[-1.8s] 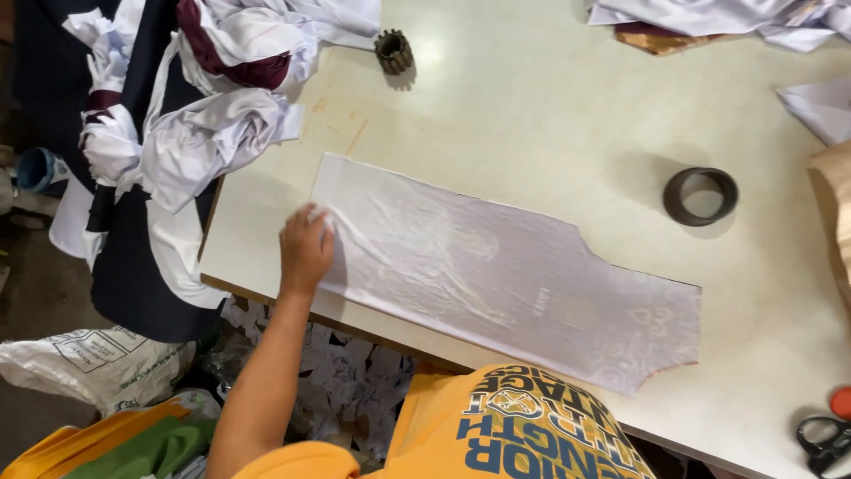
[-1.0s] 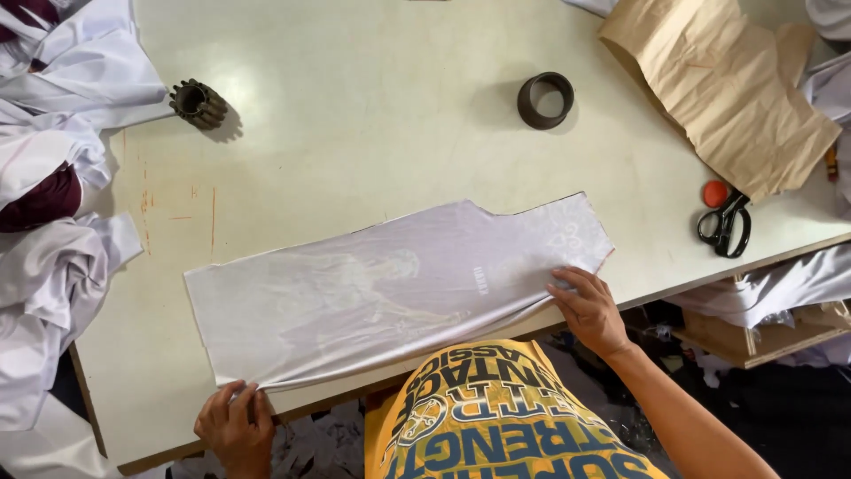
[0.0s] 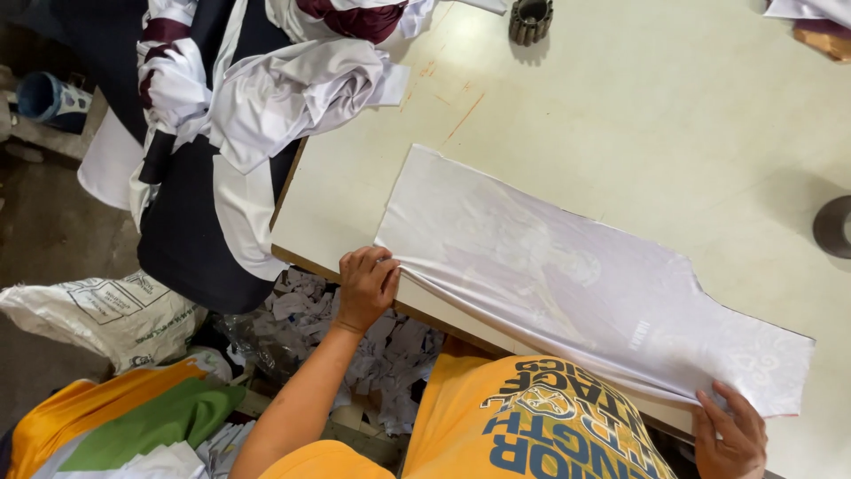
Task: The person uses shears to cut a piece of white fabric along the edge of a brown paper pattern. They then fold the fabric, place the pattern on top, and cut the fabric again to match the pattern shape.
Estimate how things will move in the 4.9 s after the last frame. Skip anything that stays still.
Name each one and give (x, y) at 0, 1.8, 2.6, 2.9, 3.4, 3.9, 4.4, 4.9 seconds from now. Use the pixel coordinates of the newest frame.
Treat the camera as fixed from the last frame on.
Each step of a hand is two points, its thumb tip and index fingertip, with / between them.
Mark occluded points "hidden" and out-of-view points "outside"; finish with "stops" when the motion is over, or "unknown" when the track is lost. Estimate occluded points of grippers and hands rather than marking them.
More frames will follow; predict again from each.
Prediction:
folded pale cut shirt panel with faint print: (585, 286) outside hidden hidden hidden hidden hidden hidden
white fabric with maroon LAVILLA print: (295, 96) (309, 108) (608, 279) (626, 282) (705, 277) (767, 229) (621, 271) (557, 240)
left hand: (397, 268)/(396, 265) (363, 130)/(359, 128) (497, 209)/(500, 179) (512, 164)/(518, 157) (696, 298)/(710, 246) (624, 297)/(625, 286) (493, 207)/(486, 188) (497, 226)/(501, 204)

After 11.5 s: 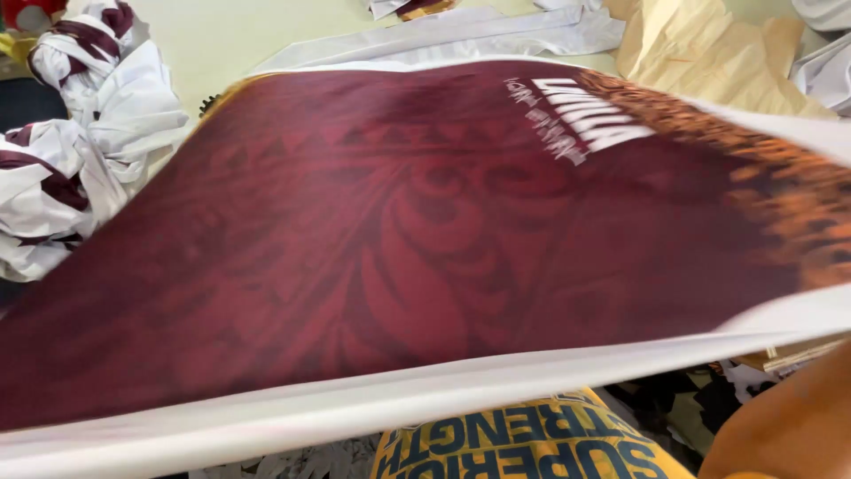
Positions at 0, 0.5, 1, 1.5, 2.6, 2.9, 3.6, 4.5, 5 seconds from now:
white fabric with maroon LAVILLA print: hidden (388, 173) (399, 209) (414, 241) (432, 266) (445, 248) (402, 267) (401, 259) (406, 261)

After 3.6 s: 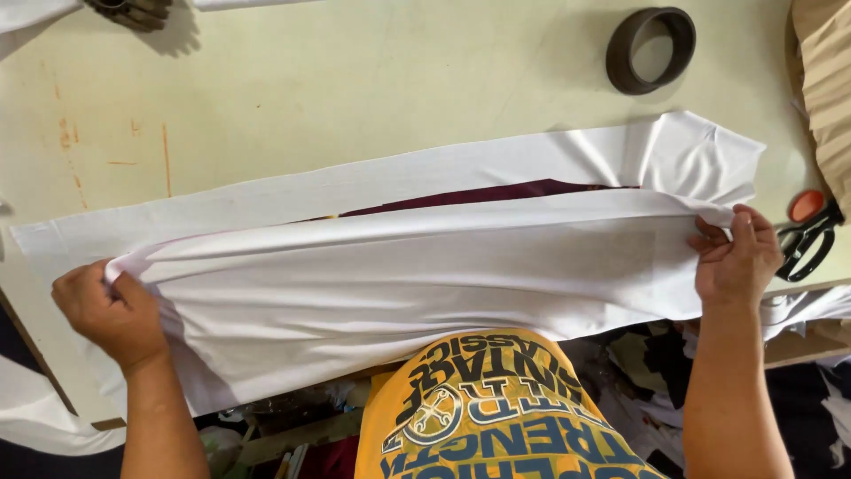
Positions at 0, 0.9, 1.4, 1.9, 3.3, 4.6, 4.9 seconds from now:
white fabric with maroon LAVILLA print: (419, 266) (421, 261) (422, 252) (432, 269) (465, 251) (433, 246) (441, 250)
left hand: (108, 282)/(110, 268) (72, 256)/(78, 236) (191, 352)/(156, 341) (204, 349)/(154, 332) (161, 236)/(112, 212) (147, 370)/(161, 374) (142, 377)/(143, 371)
right hand: (743, 212)/(743, 211) (758, 135)/(759, 137) (719, 274)/(732, 273) (731, 273)/(758, 262) (802, 140)/(812, 123) (729, 276)/(727, 287) (739, 281)/(734, 285)

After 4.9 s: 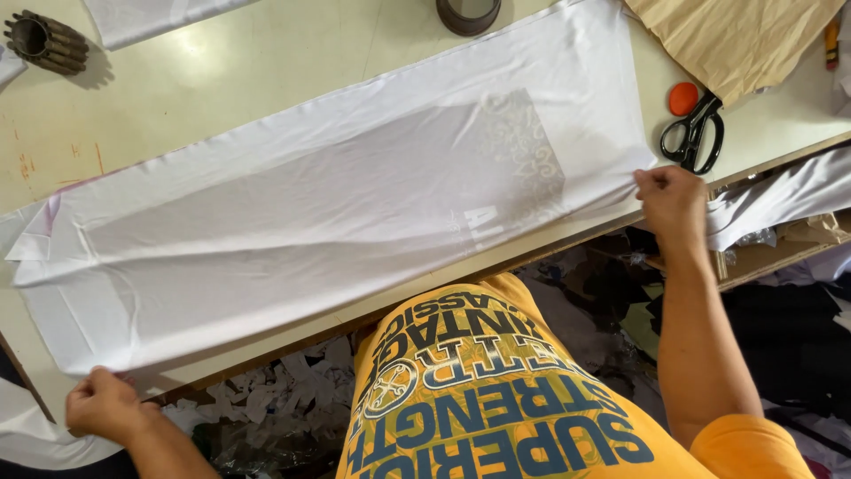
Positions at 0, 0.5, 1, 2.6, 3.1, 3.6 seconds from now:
white fabric with maroon LAVILLA print: (346, 206) (371, 140) (329, 130) (345, 204) (339, 236) (320, 213)
right hand: (637, 178)/(637, 185) outside (720, 81)/(722, 92) (588, 78)/(596, 51) (596, 30)/(599, 26) (633, 42)/(632, 31)

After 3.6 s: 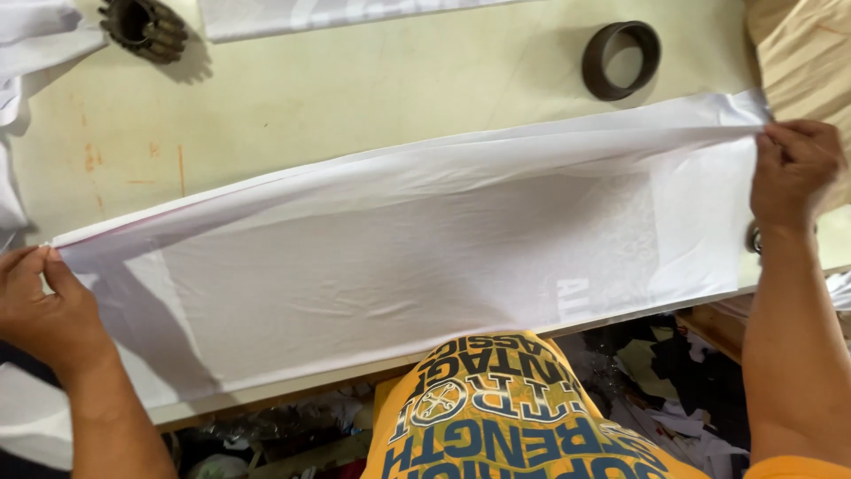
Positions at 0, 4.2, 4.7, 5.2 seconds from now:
white fabric with maroon LAVILLA print: (419, 259) (437, 297) (423, 299) (448, 248)
left hand: (43, 256)/(46, 250) outside outside unknown

